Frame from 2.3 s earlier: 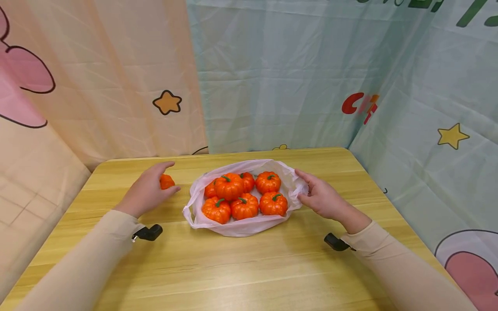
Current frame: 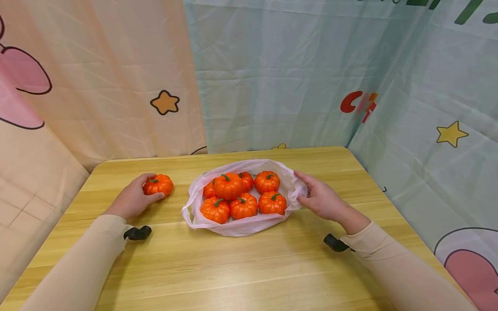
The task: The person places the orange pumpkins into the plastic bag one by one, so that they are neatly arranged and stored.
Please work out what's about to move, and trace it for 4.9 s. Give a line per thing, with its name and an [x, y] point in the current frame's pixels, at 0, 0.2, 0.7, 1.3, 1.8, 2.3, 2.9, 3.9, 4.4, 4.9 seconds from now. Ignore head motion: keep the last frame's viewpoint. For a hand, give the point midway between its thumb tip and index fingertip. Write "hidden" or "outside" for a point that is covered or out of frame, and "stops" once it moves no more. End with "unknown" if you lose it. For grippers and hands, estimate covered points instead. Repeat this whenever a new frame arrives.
small orange pumpkin: [158, 187] [158, 186] [158, 185] [172, 164] [229, 167] [259, 175] [265, 183] [261, 185] stops
left hand: [157, 185] [157, 186] [157, 184] [170, 164] [227, 168] [259, 176] [264, 184] [259, 184] [241, 177] unknown

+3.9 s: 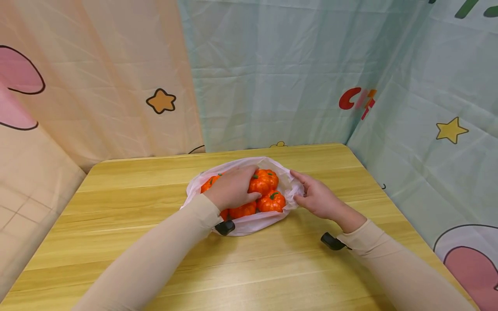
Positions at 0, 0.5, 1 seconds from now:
left hand: [258, 183] [240, 177] unknown

